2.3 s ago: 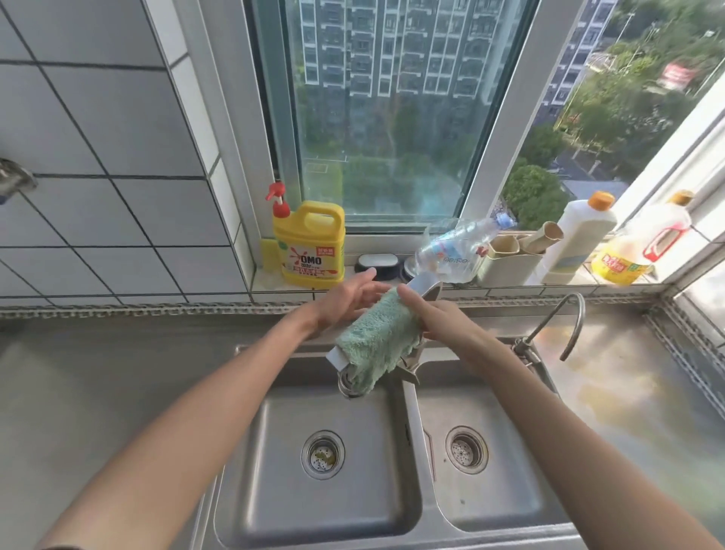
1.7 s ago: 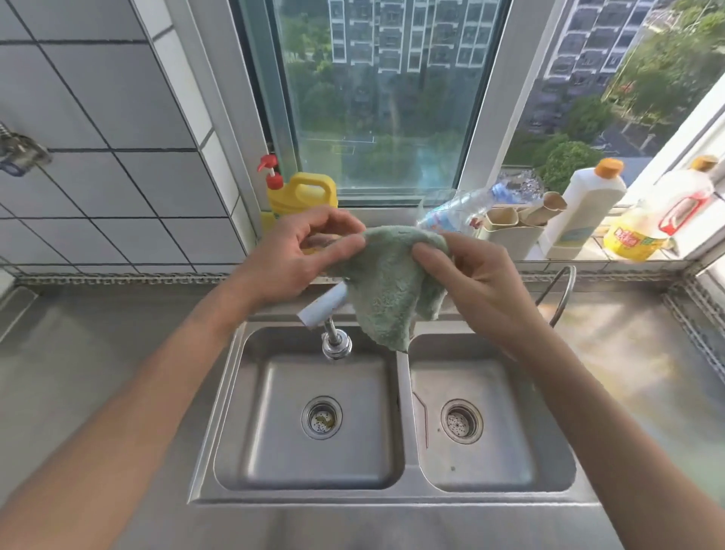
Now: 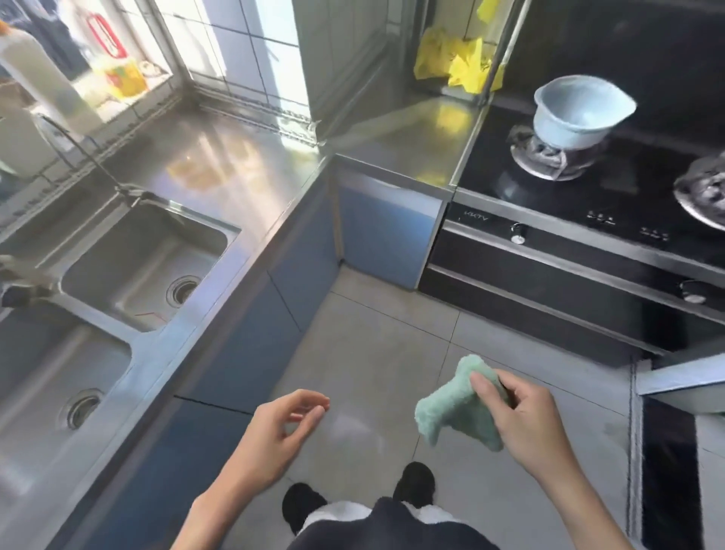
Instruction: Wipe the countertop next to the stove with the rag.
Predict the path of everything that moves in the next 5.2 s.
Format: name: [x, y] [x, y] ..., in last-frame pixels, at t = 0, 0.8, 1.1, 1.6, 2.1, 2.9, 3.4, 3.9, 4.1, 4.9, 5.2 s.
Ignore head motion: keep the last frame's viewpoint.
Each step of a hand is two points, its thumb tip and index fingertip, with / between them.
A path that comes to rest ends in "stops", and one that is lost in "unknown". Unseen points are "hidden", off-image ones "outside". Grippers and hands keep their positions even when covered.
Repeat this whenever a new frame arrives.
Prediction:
light green rag: [461, 403] [467, 192] [459, 138] [450, 103] [431, 93] [425, 156] [443, 158] [419, 159] [445, 143] [410, 136] [405, 159]
left hand: [320, 411]/[329, 411] [367, 211]/[373, 212] [378, 165]/[381, 168] [421, 119]/[416, 122] [430, 83]/[428, 96] [410, 154]/[405, 161] [360, 147]/[355, 143] [359, 150]/[348, 145] [359, 151]/[348, 146] [354, 150]/[347, 142] [350, 154]/[349, 146]
right hand: [471, 378]/[480, 407] [479, 182]/[488, 191] [471, 131]/[483, 138] [458, 97]/[474, 101] [451, 66]/[450, 79] [432, 153]/[444, 150] [428, 167]/[434, 160] [413, 169]/[414, 158] [436, 151]/[444, 146] [390, 138]/[402, 135] [398, 171]/[400, 160]

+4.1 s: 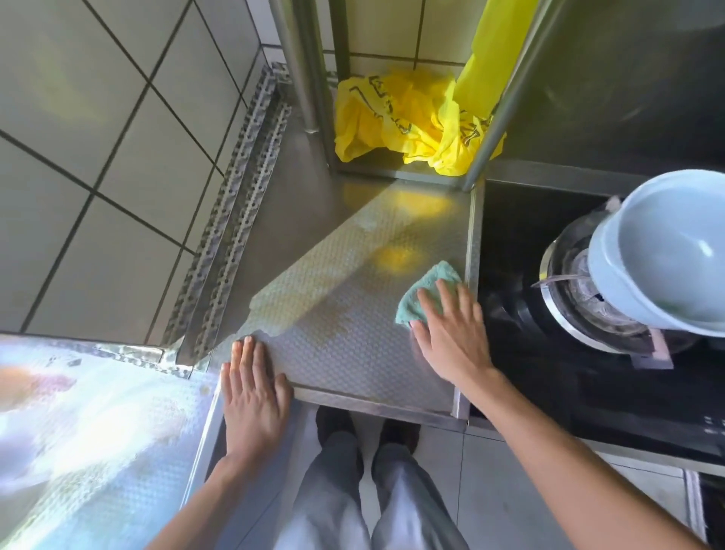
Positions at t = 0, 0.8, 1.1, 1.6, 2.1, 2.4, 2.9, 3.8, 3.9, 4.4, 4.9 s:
light green rag: [431, 297] [365, 305] [367, 361] [293, 338] [271, 282] [335, 319] [312, 323] [432, 272] [431, 241] [429, 258] [366, 259]
left hand: [278, 376]/[256, 348] [267, 376]/[253, 344] [262, 382]/[259, 353] [257, 403]/[259, 369] [260, 400]/[262, 365] [263, 396]/[264, 370] [251, 345]/[245, 327] [293, 295]/[277, 272] [293, 295]/[276, 272] [294, 295]/[276, 273] [289, 292]/[271, 271]
right hand: [418, 323]/[429, 296] [330, 323]/[349, 295] [361, 398]/[357, 359] [288, 371]/[277, 342] [260, 310]/[251, 287] [340, 350]/[318, 324] [314, 351]/[293, 327] [427, 300]/[423, 273] [417, 264]/[422, 240] [427, 290]/[418, 259] [367, 286]/[356, 263]

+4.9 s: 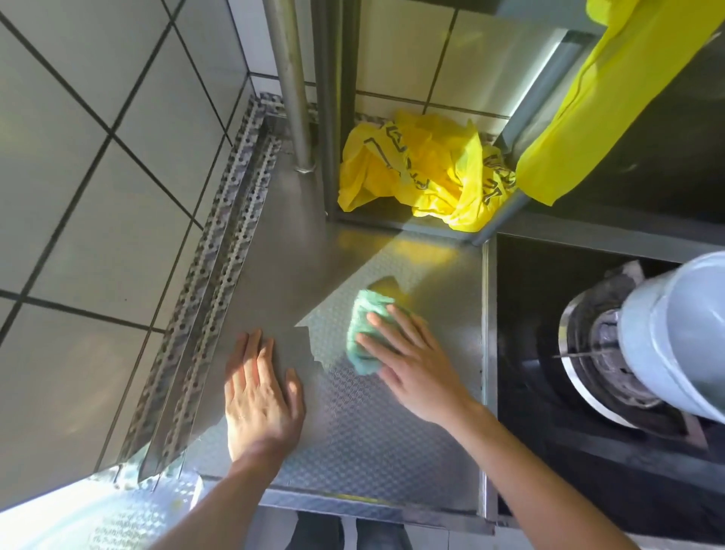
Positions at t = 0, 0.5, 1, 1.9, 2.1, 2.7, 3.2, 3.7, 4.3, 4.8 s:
light green rag: [375, 330] [332, 286] [355, 263] [294, 299] [351, 271] [388, 271] [327, 259] [431, 334] [313, 388] [402, 330]
left hand: [285, 372]/[262, 344] [290, 374]/[267, 345] [289, 375]/[267, 347] [292, 374]/[268, 347] [291, 375]/[268, 347] [293, 374]/[268, 346] [291, 374]/[266, 346] [287, 388]/[265, 359] [274, 444]/[249, 407] [273, 442]/[249, 405]
right hand: [378, 363]/[363, 333] [319, 313]/[310, 289] [341, 290]/[335, 263] [300, 324]/[278, 311] [357, 299]/[341, 279] [398, 297]/[384, 278] [317, 288]/[304, 263] [445, 370]/[423, 339] [333, 424]/[301, 401] [393, 361]/[387, 328]

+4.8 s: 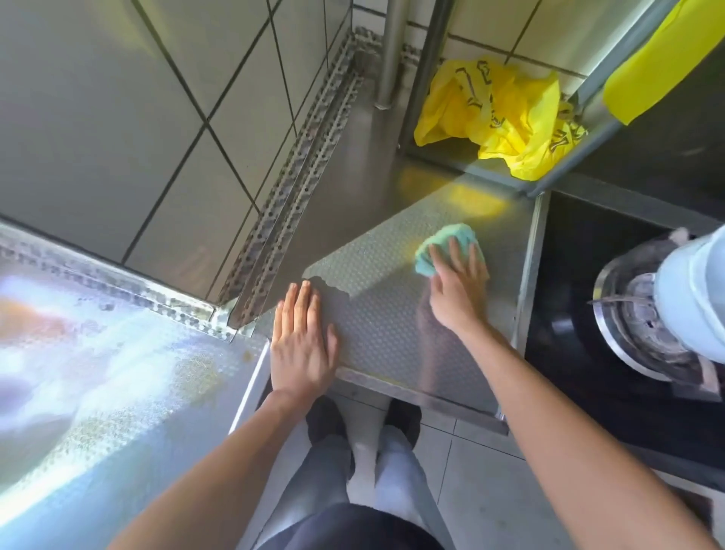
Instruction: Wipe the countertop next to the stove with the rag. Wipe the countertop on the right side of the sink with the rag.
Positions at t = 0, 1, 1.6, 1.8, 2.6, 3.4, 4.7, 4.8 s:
light green rag: [447, 252] [400, 325] [385, 303] [338, 375] [318, 463] [156, 422] outside [146, 545]
left hand: [326, 323]/[309, 292] [403, 413]/[391, 378] [383, 434]/[378, 385] [349, 449]/[349, 414] outside outside outside outside
right hand: [436, 277]/[434, 249] [409, 356]/[383, 329] [397, 335]/[376, 308] [372, 395]/[332, 382] [336, 465]/[284, 457] [188, 441]/[144, 438] outside outside

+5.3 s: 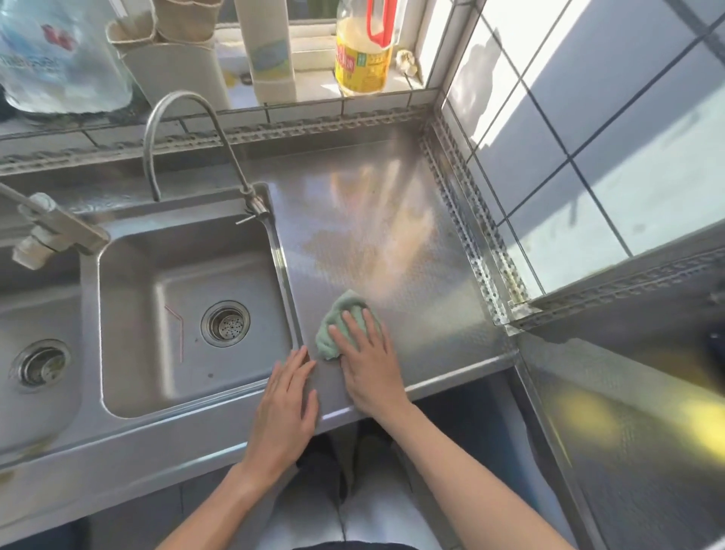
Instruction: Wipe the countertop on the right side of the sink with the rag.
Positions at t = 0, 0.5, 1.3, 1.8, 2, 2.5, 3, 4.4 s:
light green rag: [344, 324] [408, 274] [376, 284] [397, 224] [386, 272] [350, 229] [380, 219] [357, 202]
left hand: [310, 389]/[312, 360] [316, 323]/[297, 298] [312, 312]/[287, 293] [314, 308]/[287, 291] [314, 309]/[287, 291] [314, 310]/[288, 293] [310, 308]/[285, 291] [319, 324]/[290, 305]
right hand: [346, 351]/[335, 321] [401, 297]/[399, 265] [391, 311]/[369, 287] [394, 248]/[387, 223] [404, 297]/[380, 274] [360, 247]/[342, 228] [376, 236]/[371, 214] [355, 221]/[350, 198]

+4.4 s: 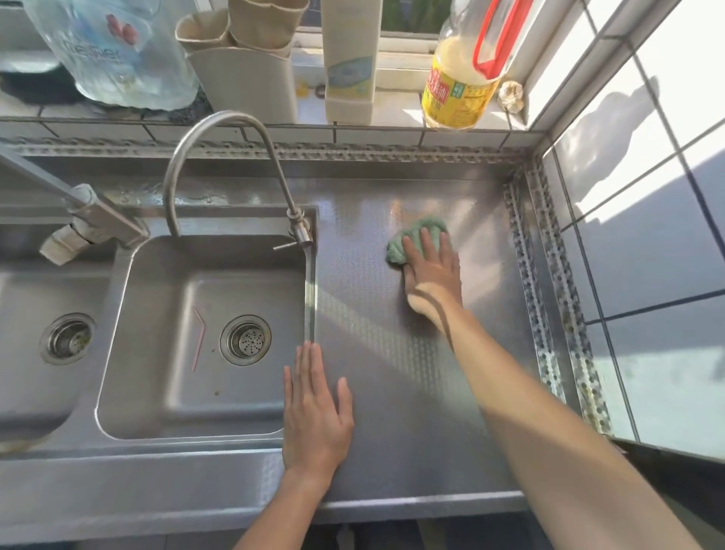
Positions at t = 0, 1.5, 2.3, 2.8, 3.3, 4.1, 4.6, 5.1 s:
light green rag: [416, 243] [449, 201] [485, 197] [373, 249] [405, 284] [410, 344] [485, 370] [458, 453]
left hand: [339, 379]/[312, 347] [345, 299]/[303, 284] [346, 299]/[307, 286] [345, 302]/[306, 288] [347, 302]/[307, 287] [360, 408]/[338, 366] [363, 414]/[344, 367] outside/[300, 510]
right hand: [408, 265]/[408, 236] [440, 222]/[441, 201] [476, 218]/[480, 194] [388, 274]/[364, 247] [404, 313]/[393, 279] [410, 381]/[399, 344] [474, 399]/[477, 358] [473, 496]/[448, 454]

